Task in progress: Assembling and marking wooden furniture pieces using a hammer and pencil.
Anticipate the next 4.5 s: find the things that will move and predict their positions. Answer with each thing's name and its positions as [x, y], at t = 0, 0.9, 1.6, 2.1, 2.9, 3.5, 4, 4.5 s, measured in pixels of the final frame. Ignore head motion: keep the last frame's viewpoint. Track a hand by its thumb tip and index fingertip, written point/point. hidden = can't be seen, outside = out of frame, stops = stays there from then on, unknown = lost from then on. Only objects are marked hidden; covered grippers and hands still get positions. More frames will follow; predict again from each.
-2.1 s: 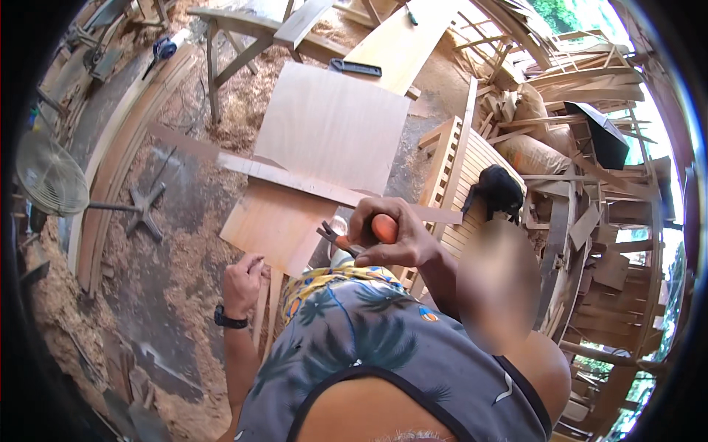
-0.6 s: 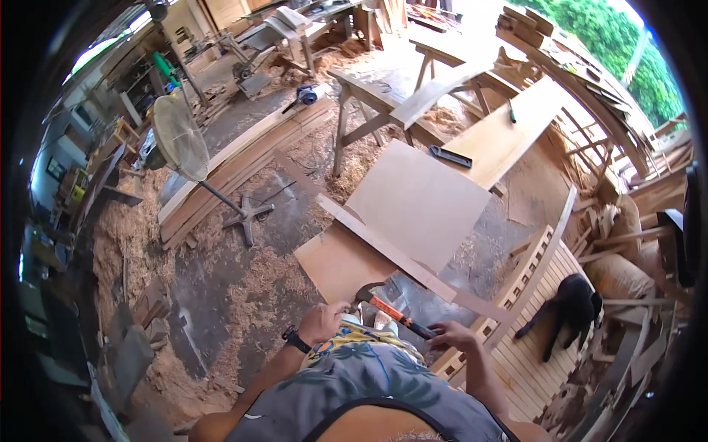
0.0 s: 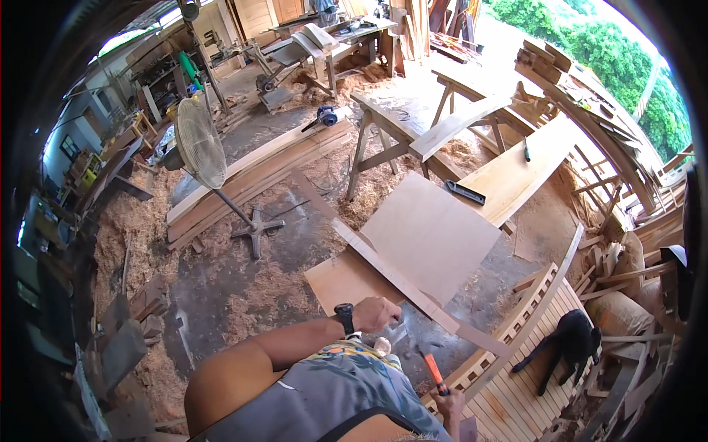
claw hammer with orange and black handle: [436, 373] hidden hidden hidden [280, 338] [276, 332] [331, 315] [389, 275]
long thin reddish-brown wood strip: [386, 273] [386, 273] [386, 273] [386, 273] [396, 285] [396, 281] [425, 222] [429, 186]
left hand: [396, 319]/[395, 316] [321, 307]/[323, 299] [243, 238]/[244, 238] [288, 179]/[291, 177] [319, 210]/[329, 204] [336, 199]/[337, 197] [343, 171]/[342, 169] [339, 160]/[338, 159]
right hand: [429, 392]/[441, 394] [428, 365]/[436, 368] [439, 347]/[446, 356] [374, 365]/[378, 376] [272, 334]/[271, 335] [281, 324]/[273, 325] [320, 306]/[312, 313] [374, 280]/[377, 295]

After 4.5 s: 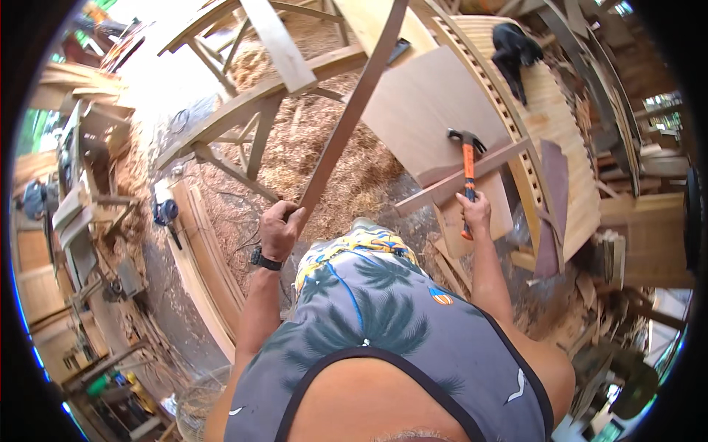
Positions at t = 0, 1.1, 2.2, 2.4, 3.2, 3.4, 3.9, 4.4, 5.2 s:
long thin reddish-brown wood strip: [361, 94] outside [327, 68] [316, 87] [245, 105] [233, 100] [236, 97] [241, 94] [210, 83]
left hand: [300, 207]/[296, 207] [167, 215]/[170, 216] [128, 189]/[130, 190] [121, 163]/[124, 165] [163, 86]/[167, 87] [171, 63]/[176, 63] [172, 70]/[177, 71] [178, 52]/[186, 60] [174, 59]/[181, 57]
right hand: [458, 192]/[470, 192] [272, 24]/[272, 8] [277, 91]/[280, 65] [256, 90]/[267, 67] [192, 95]/[198, 80] [174, 89]/[187, 79] [177, 85]/[190, 76] [188, 85]/[199, 73] [178, 77]/[175, 74]

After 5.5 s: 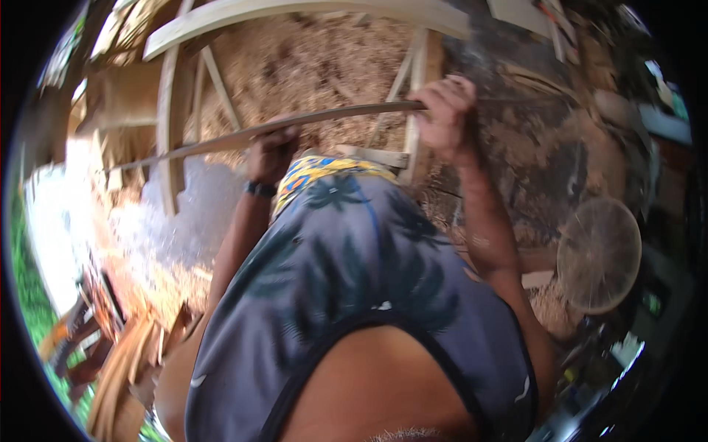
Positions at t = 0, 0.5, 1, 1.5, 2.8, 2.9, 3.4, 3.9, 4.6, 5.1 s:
long thin reddish-brown wood strip: [348, 112] [370, 111] [366, 104] [366, 95] [320, 9] outside outside outside [311, 46] [303, 31]
left hand: [282, 129]/[291, 120] [277, 127]/[287, 121] [261, 116]/[269, 118] [242, 99]/[262, 101] [271, 14]/[288, 9] [280, 7]/[291, 18] [357, 25]/[360, 33] [377, 19]/[373, 11] [199, 63]/[195, 60] [195, 52]/[185, 42]
right hand: [421, 107]/[417, 95] [407, 120]/[400, 93] [401, 114]/[392, 88] [396, 98]/[399, 92] [355, 28]/[352, 17] [376, 7]/[377, 2] [463, 20]/[457, 12] outside [435, 46]/[425, 42] [396, 30]/[394, 30]

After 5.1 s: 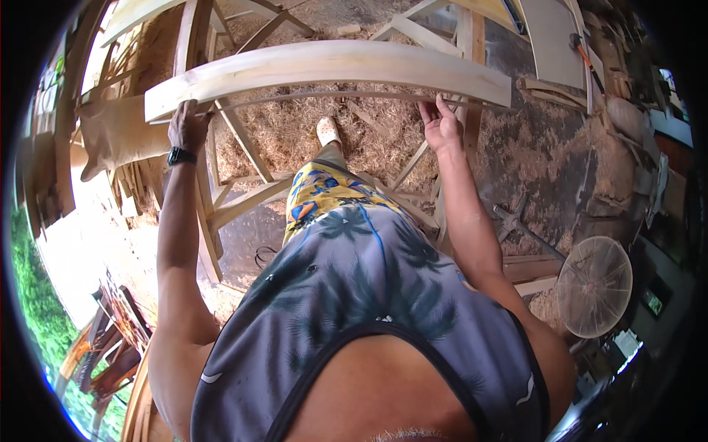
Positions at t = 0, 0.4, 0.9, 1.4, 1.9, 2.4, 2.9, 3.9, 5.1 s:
long thin reddish-brown wood strip: [337, 93] [335, 92] [332, 90] [340, 42] [360, 36] [361, 35] [356, 33] [347, 32] [339, 33]
thick curved pale wooden piece: [330, 61] [321, 72] [324, 70] [337, 54] [355, 50] [355, 49] [350, 48] [341, 49] [336, 49]
left hand: [211, 110]/[197, 98] [212, 103]/[196, 68] [208, 108]/[218, 66] [200, 84]/[209, 79] [216, 74]/[220, 48] [215, 70]/[213, 51] [210, 68]/[211, 52] [216, 66]/[212, 51] [217, 64]/[213, 51]
right hand: [438, 93]/[435, 90] [440, 90]/[432, 85] [444, 82]/[435, 86] [445, 63]/[454, 70] [515, 86]/[518, 57] [499, 83]/[498, 61] stops

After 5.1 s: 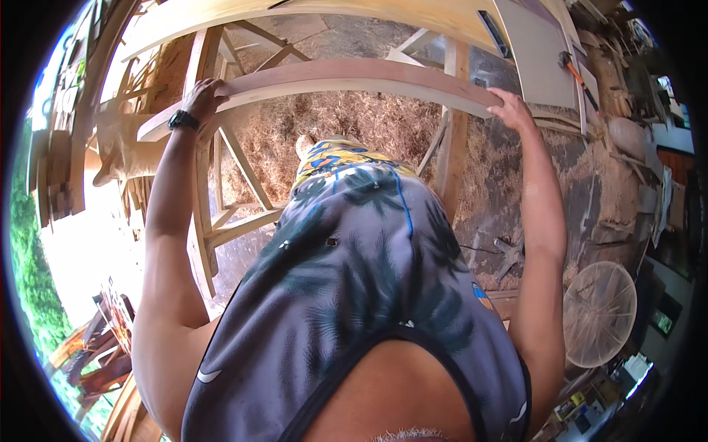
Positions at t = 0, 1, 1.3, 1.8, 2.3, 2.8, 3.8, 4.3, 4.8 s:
long thin reddish-brown wood strip: [337, 69] [351, 68] [352, 67] [357, 69] [364, 70] [349, 68] [368, 67] [367, 65] [337, 67]
thick curved pale wooden piece: [335, 84] [348, 83] [349, 82] [354, 83] [361, 84] [347, 84] [365, 82] [364, 80] [336, 84]
left hand: [226, 93]/[223, 80] [215, 99]/[212, 81] [213, 100]/[209, 83] [257, 89]/[256, 63] [312, 77]/[312, 57] [316, 76]/[312, 57] [314, 76]/[312, 56] [314, 75]/[314, 55] [311, 79]/[310, 48]
right hand: [492, 108]/[493, 87] [488, 102]/[494, 100] [488, 104]/[495, 102] [488, 106]/[494, 104] [491, 104]/[496, 103] [494, 105]/[501, 103] [495, 105]/[495, 90] stops

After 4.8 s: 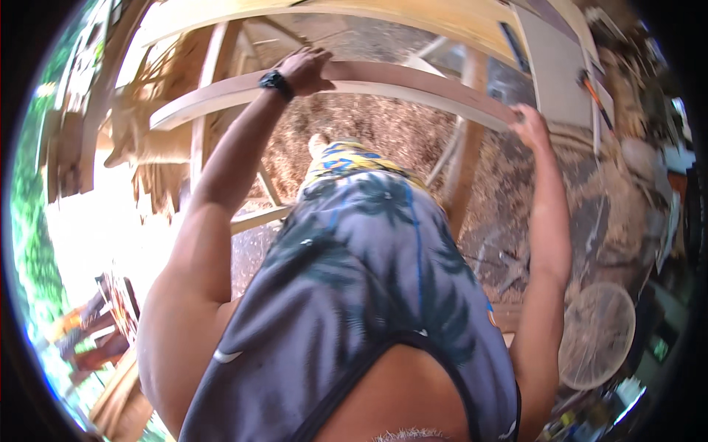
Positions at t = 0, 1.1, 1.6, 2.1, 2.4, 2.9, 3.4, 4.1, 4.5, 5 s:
long thin reddish-brown wood strip: [354, 71] [343, 70] [336, 70] [339, 68] [338, 66] [334, 65] [321, 66] [310, 86] [310, 98] [302, 116]
thick curved pale wooden piece: [352, 87] [342, 86] [337, 86] [340, 84] [339, 81] [333, 82] [321, 83] [309, 98] [311, 104] [301, 108]
left hand: [327, 81]/[328, 50] [231, 95]/[228, 78] [233, 91]/[229, 74] [235, 90]/[231, 74] [237, 87]/[232, 73] [247, 88]/[237, 71] [224, 93]/[219, 79] [217, 107]/[212, 94] [222, 111]/[213, 93] [220, 114]/[211, 94]
right hand: [513, 123]/[514, 106] [516, 125]/[515, 104] [517, 124]/[515, 102] [518, 125]/[516, 104] [518, 123]/[517, 102] [521, 124]/[521, 106] [524, 125]/[522, 107] [533, 139]/[531, 121] [542, 146]/[540, 127] [545, 146]/[544, 130]

